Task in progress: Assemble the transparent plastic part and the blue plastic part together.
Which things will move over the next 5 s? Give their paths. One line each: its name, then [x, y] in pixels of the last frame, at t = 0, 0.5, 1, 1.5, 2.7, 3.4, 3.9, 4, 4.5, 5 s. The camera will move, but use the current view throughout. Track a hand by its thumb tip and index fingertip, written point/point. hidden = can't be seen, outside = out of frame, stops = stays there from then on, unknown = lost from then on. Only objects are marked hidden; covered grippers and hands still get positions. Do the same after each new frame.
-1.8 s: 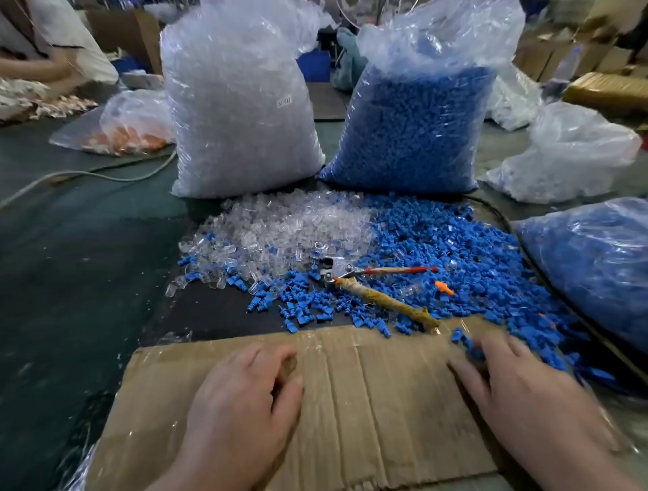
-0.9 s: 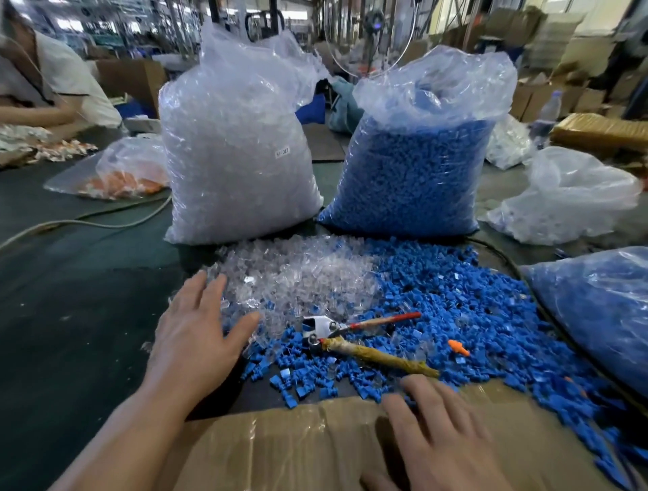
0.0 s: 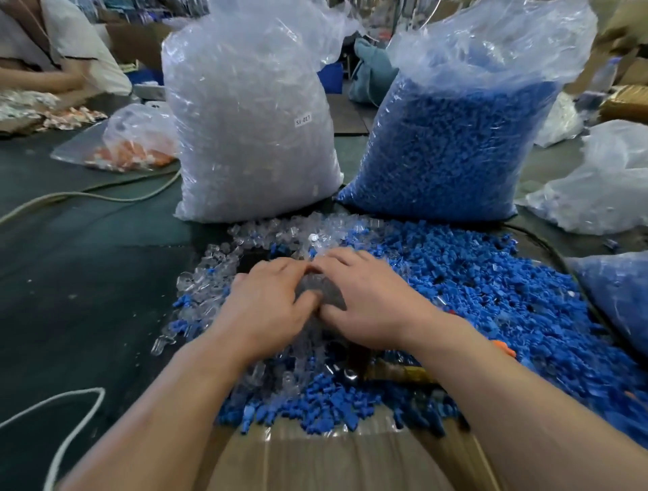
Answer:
heap of transparent plastic parts: [309, 294] [293, 323] stops
transparent plastic part: hidden hidden hidden hidden hidden [282, 377] [305, 423] [310, 419] [310, 401] [312, 400]
left hand: [316, 286]/[312, 266] [292, 483]/[215, 372] [337, 416]/[304, 355] [265, 379]/[255, 362] [305, 381]/[311, 380] [283, 376]/[283, 366] [303, 426]/[311, 414] [309, 418]/[316, 406] [304, 403]/[319, 399] [306, 405]/[312, 415]
right hand: [318, 304]/[307, 262] outside/[417, 410] [328, 411]/[354, 402] [377, 390]/[399, 391] [330, 401]/[350, 411] [306, 451]/[334, 425] [324, 425]/[340, 422] [320, 425]/[344, 425] [347, 414]/[354, 420] [341, 413]/[340, 406]

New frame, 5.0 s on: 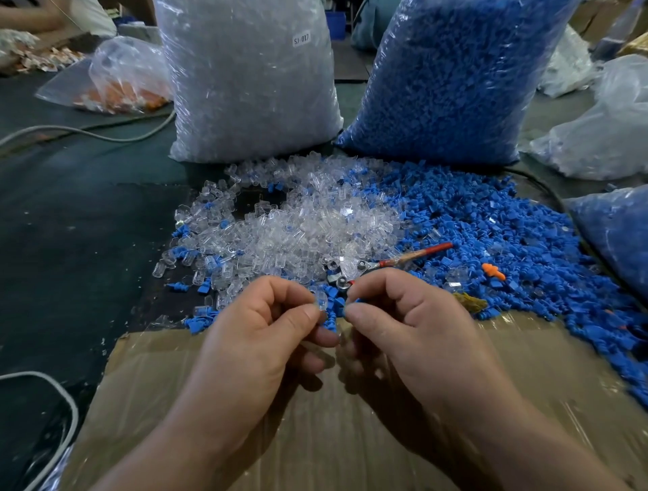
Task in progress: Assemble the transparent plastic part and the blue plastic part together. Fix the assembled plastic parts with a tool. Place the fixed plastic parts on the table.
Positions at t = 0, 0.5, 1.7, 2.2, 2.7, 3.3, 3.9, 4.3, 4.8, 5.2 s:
pliers with red and yellow handles: [377, 265] [377, 265] [387, 260] [397, 229] [367, 295] [372, 310] [378, 281] [386, 271] stops
transparent plastic part: [319, 302] [323, 312] [319, 310] [317, 303] [306, 292] [309, 297] [310, 309] [325, 307] [340, 309] [325, 375]
blue plastic part: [347, 302] [328, 313] [325, 307] [322, 298] [311, 287] [314, 292] [314, 305] [329, 305] [344, 305] [329, 377]
left hand: [312, 309]/[319, 311] [323, 316]/[327, 316] [320, 317]/[320, 307] [320, 306]/[320, 301] [308, 298]/[307, 285] [315, 302]/[313, 292] [309, 311]/[314, 306] [324, 310]/[334, 308] [349, 316]/[343, 315] [327, 375]/[335, 360]
right hand: [346, 309]/[346, 302] [331, 314]/[321, 311] [405, 271]/[391, 247] [409, 250]/[404, 216] [389, 319]/[372, 274] [368, 331]/[377, 308] [368, 304]/[383, 259] [341, 309]/[348, 311] [343, 316]/[359, 350] [442, 279]/[469, 307]

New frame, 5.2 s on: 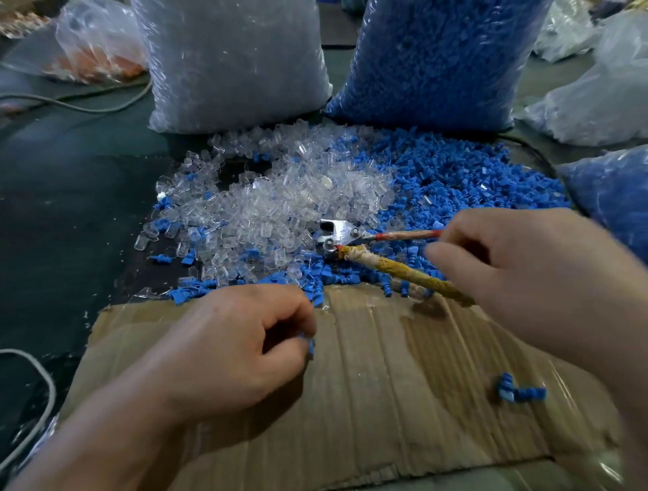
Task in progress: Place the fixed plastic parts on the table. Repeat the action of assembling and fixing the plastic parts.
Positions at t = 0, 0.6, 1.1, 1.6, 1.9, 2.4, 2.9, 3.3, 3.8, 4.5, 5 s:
pliers with red and yellow handles: [375, 251] [375, 251] [375, 251] [375, 251] [375, 251] [375, 251] [375, 251] [375, 251] [358, 243] [346, 250] [343, 266]
transparent plastic part: [307, 345] [286, 390] stops
blue plastic part: [311, 347] [298, 378] stops
transparent plastic part: hidden hidden [295, 284] [296, 269] [296, 258] [310, 253] [306, 257] [307, 268] [298, 276] [275, 254] [278, 258]
blue plastic part: hidden hidden hidden [367, 243] [372, 240] [339, 256] [314, 265] [311, 269] [303, 272] [280, 249] [282, 254]
left hand: [307, 343]/[315, 329] [295, 295]/[281, 274] [311, 291]/[301, 262] [298, 266]/[301, 245] [304, 267]/[303, 244] [318, 255]/[304, 239] [309, 271]/[304, 252] [332, 297]/[312, 269] [298, 283]/[299, 270] [273, 260]/[276, 246] [275, 262]/[278, 247]
right hand: [423, 241]/[451, 271] [430, 334]/[437, 330] [349, 274]/[337, 266] [372, 246]/[358, 233] [373, 241]/[361, 227] [338, 259]/[339, 261] [319, 266]/[311, 261] [316, 263]/[309, 257] [374, 263]/[366, 204] [366, 280]/[361, 237] [363, 292]/[349, 242]

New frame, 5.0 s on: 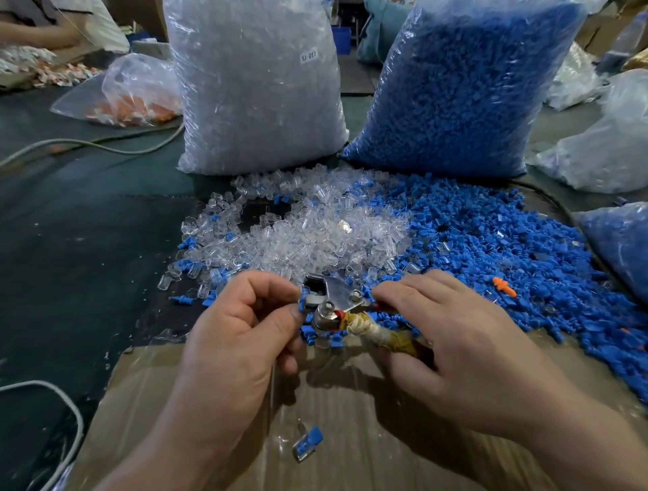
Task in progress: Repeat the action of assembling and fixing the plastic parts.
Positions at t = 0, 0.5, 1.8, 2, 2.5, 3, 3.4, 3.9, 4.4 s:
pliers with red and yellow handles: [364, 320] [370, 319] [397, 292] stops
transparent plastic part: [299, 308] [293, 308] [345, 349] [303, 382] [313, 416] stops
blue plastic part: [303, 304] [298, 303] [354, 350] [308, 384] [319, 399] stops
transparent plastic part: hidden hidden hidden hidden hidden [323, 324] [303, 302] [307, 308] [317, 313]
left hand: [295, 311]/[301, 299] [290, 312]/[292, 301] [352, 369]/[356, 343] [310, 381]/[319, 364] [338, 347]/[338, 311] [324, 329]/[315, 323] [300, 307]/[306, 295] [313, 316]/[321, 304] [317, 316]/[325, 313]
right hand: [385, 350]/[369, 292] [379, 342]/[379, 301] [358, 348]/[370, 383] [353, 341]/[389, 361] [331, 329]/[344, 327] [342, 331]/[343, 330] [329, 334]/[338, 338] [332, 314]/[334, 314] [338, 321]/[331, 312]

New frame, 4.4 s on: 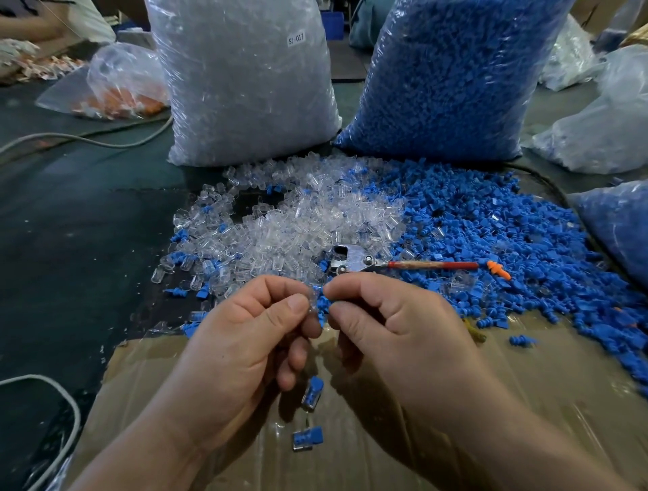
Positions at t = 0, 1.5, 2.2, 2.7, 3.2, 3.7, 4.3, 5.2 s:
pliers with red and yellow handles: [380, 265] [380, 265] [369, 276] [343, 289] [345, 302] [364, 290] [383, 276] [383, 276]
transparent plastic part: [309, 300] [303, 310] [291, 303] [280, 289] [286, 297] [281, 294] [315, 318] [286, 354]
blue plastic part: [325, 301] [307, 307] [296, 298] [284, 284] [290, 294] [285, 289] [320, 315] [296, 358]
left hand: [309, 303]/[316, 299] [324, 317]/[315, 291] [301, 320]/[298, 299] [286, 302]/[287, 284] [288, 311]/[291, 291] [284, 304]/[283, 294] [309, 317]/[319, 308] [300, 354]/[304, 341]
right hand: [330, 307]/[323, 298] [322, 331]/[306, 299] [373, 301]/[386, 249] [369, 319]/[360, 271] [372, 335]/[357, 282] [376, 316]/[379, 275] [323, 319]/[334, 315] [334, 344]/[364, 367]

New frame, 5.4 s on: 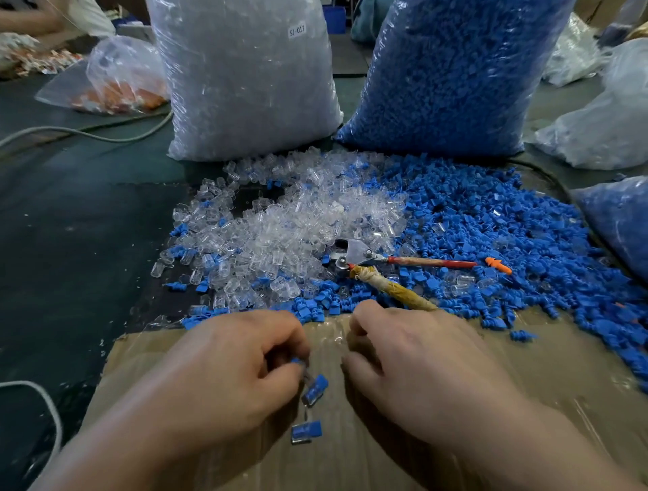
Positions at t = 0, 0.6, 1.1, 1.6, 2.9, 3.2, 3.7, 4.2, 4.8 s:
pliers with red and yellow handles: [387, 274] [387, 274] [387, 274] [387, 274] [368, 267] [370, 267] [361, 256] [349, 291] [359, 290]
transparent plastic part: [297, 365] [322, 390] stops
blue plastic part: [298, 360] [318, 380] stops
transparent plastic part: hidden hidden [302, 282] [318, 289] [297, 297] [288, 290] [285, 283] [284, 285] [276, 285]
blue plastic part: hidden hidden [329, 286] [329, 294] [302, 292] [293, 285] [290, 278] [289, 281] [281, 280]
left hand: [313, 367]/[313, 351] [309, 314]/[312, 291] [307, 291]/[299, 280] [321, 301]/[318, 289] [309, 310]/[303, 296] [301, 302]/[294, 285] [290, 289]/[285, 277] [288, 293]/[289, 275] [285, 292]/[280, 278]
right hand: [331, 339]/[359, 336] [316, 305]/[328, 304] [326, 292]/[334, 290] [319, 301]/[319, 301] [369, 298]/[374, 231] [373, 291]/[391, 241] [372, 286]/[368, 248] [370, 323]/[358, 271] [366, 318]/[367, 283]

